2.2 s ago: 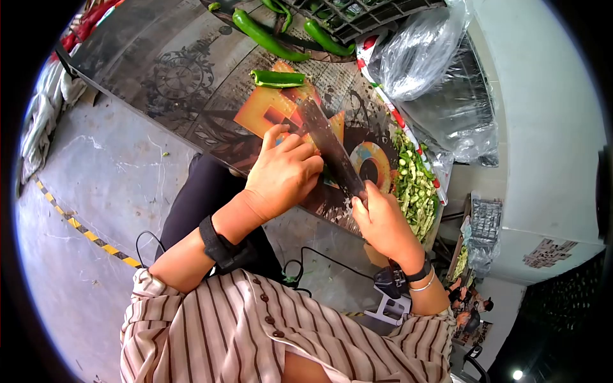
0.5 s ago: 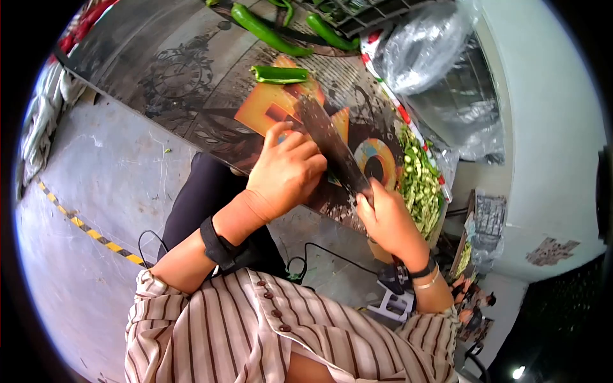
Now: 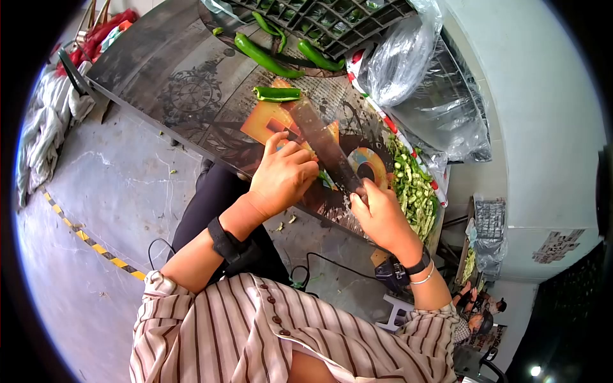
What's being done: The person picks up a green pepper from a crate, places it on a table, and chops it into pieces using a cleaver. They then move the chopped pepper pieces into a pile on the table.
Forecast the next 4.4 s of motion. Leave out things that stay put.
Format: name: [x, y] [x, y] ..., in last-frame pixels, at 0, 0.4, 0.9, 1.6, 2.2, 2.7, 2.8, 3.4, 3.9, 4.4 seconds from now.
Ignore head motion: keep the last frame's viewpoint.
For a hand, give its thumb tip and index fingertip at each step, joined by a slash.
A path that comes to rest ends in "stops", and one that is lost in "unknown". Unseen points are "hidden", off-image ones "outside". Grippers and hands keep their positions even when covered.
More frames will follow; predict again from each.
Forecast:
steel cleaver with red-brown handle: [329, 151] [324, 162] [323, 152] [315, 154] [335, 131] [369, 161] [363, 160] [342, 164] [369, 148] [362, 155]
green pepper piece in thin strips: [324, 177] hidden hidden hidden [323, 160] [335, 164] [337, 166] [331, 178] [343, 165] [344, 164]
left hand: [312, 172]/[309, 173] [310, 173]/[308, 174] [309, 177]/[308, 169] [306, 174]/[304, 170] [307, 172]/[309, 168] [317, 171]/[326, 162] [322, 170]/[331, 161] [322, 171]/[330, 164] [323, 172]/[332, 166] [323, 172]/[337, 163]
right hand: [352, 195]/[360, 195] [349, 198]/[358, 199] [343, 189]/[349, 188] [341, 194]/[349, 195] [346, 174]/[356, 180] [370, 199]/[371, 206] [369, 199]/[371, 204] [359, 202]/[368, 204] [377, 190]/[381, 194] [372, 189]/[377, 193]

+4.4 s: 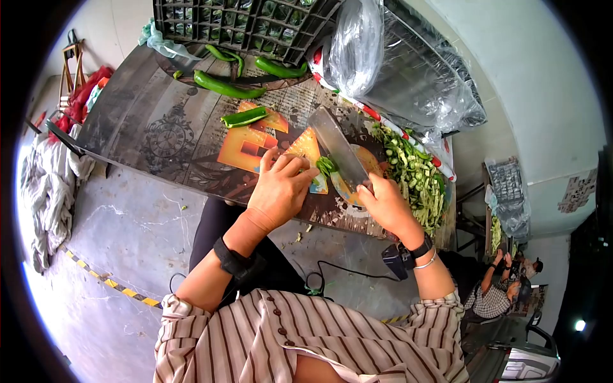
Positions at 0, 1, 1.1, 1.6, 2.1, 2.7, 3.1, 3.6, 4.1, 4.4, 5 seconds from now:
steel cleaver with red-brown handle: [342, 153] [323, 154] [323, 153] [318, 150] [312, 150] [318, 145] [309, 149] [326, 133] [301, 157] [301, 158] [297, 150]
green pepper piece in thin strips: [324, 168] [316, 181] [316, 182] [315, 178] [316, 182] [317, 178] [317, 184] [313, 175] [308, 184] stops
left hand: [304, 180]/[315, 168] [302, 181]/[315, 172] [302, 182]/[314, 172] [306, 183]/[317, 175] [305, 182]/[316, 174] [305, 183]/[314, 176] [304, 182]/[312, 175] [299, 176]/[310, 163] [297, 184]/[301, 175] [294, 183]/[300, 176] [293, 184]/[297, 180]
right hand: [360, 185]/[367, 187] [343, 188]/[352, 191] [342, 187]/[350, 190] [342, 182]/[352, 185] [339, 180]/[350, 181] [339, 174]/[350, 175] [333, 178]/[341, 179] [340, 171]/[345, 173] [330, 188]/[342, 189] [329, 187]/[340, 187] [324, 182]/[335, 182]

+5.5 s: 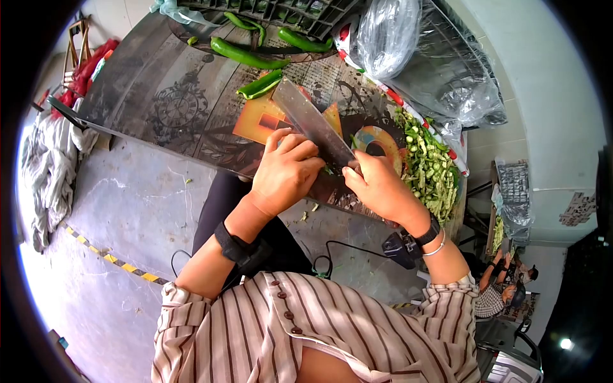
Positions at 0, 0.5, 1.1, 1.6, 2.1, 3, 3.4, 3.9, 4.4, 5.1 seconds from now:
steel cleaver with red-brown handle: [318, 127] [312, 118] [393, 138] [387, 161] [387, 170] [363, 129] [359, 128] [353, 124] [371, 109] [350, 152]
green pepper piece in thin strips: [327, 169] [326, 169] [333, 155] [334, 154] [334, 154] [339, 157] [341, 158] [341, 159] [339, 156] hidden
left hand: [313, 166]/[319, 162] [314, 168]/[319, 164] [304, 159]/[315, 143] [320, 156]/[330, 147] [290, 107]/[297, 93] [339, 143]/[342, 140] [340, 143]/[341, 142] [340, 142]/[342, 142] [339, 140]/[341, 136] [263, 89]/[266, 69]
right hand: [344, 167]/[358, 169] [333, 158]/[346, 160] [385, 179]/[385, 184] [377, 198]/[377, 203] [377, 205]/[377, 213] [370, 166]/[377, 169] [369, 165]/[374, 164] [368, 158]/[375, 159] [372, 137]/[372, 141] [361, 184]/[360, 189]

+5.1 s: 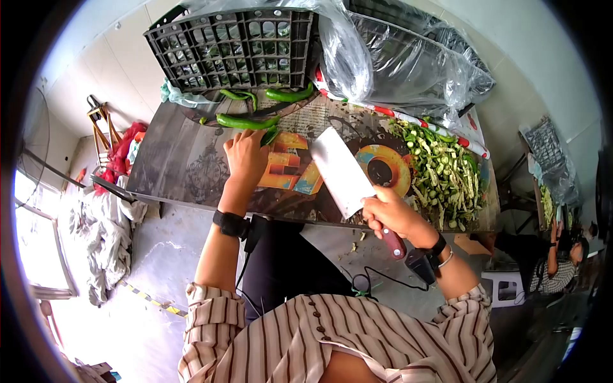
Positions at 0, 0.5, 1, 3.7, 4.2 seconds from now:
steel cleaver with red-brown handle: [344, 174] [356, 166] [339, 174] hidden [344, 180]
split green pepper section: [265, 140] [298, 178] [291, 177] [286, 172] [289, 172]
left hand: [265, 145]/[262, 128] [287, 185]/[296, 169] [289, 187]/[287, 172] [261, 176]/[272, 150] [289, 177]/[288, 159]

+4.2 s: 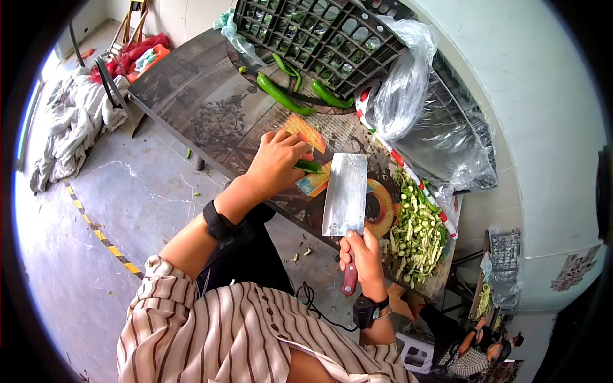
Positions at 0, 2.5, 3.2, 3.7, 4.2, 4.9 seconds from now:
steel cleaver with red-brown handle: [345, 199] [347, 200] [346, 199] [336, 187] [333, 156] [318, 165]
split green pepper section: [304, 166] [304, 174] [311, 179] [312, 181] [312, 189] [315, 189]
left hand: [300, 170]/[308, 153] [293, 175]/[308, 156] [302, 184]/[307, 177] [303, 183]/[311, 175] [302, 195]/[311, 187] [303, 197]/[313, 190]
right hand: [348, 230]/[348, 232] [349, 231]/[348, 234] [350, 230]/[349, 234] [345, 220]/[350, 227] [346, 195]/[357, 198] [343, 194]/[349, 199]

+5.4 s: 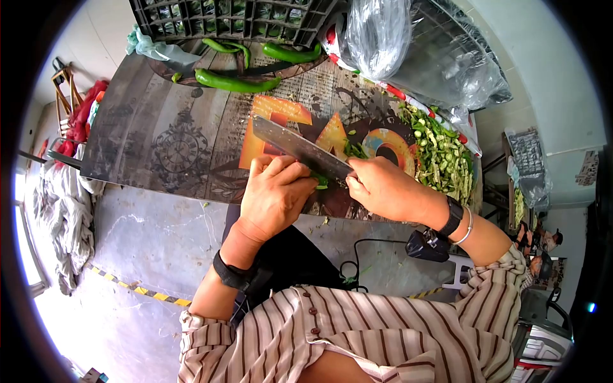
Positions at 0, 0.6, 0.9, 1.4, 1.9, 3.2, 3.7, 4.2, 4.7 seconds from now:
steel cleaver with red-brown handle: [306, 152] [301, 149] [309, 132] [306, 147] [304, 152] [301, 138] [299, 155] [288, 143] [297, 137]
left hand: [308, 189]/[315, 180] [310, 187]/[316, 181] [312, 188]/[316, 179] [310, 189]/[314, 180] [309, 189]/[313, 180] [310, 188]/[313, 183] [309, 188]/[310, 183] [309, 193]/[310, 181] [299, 190]/[299, 177]
right hand: [349, 178]/[357, 178] [341, 178]/[350, 179] [343, 163]/[352, 166] [346, 176]/[354, 177] [344, 178]/[351, 179] [338, 167]/[346, 169] [341, 187]/[349, 186] [324, 172]/[327, 168] [325, 168]/[336, 167]

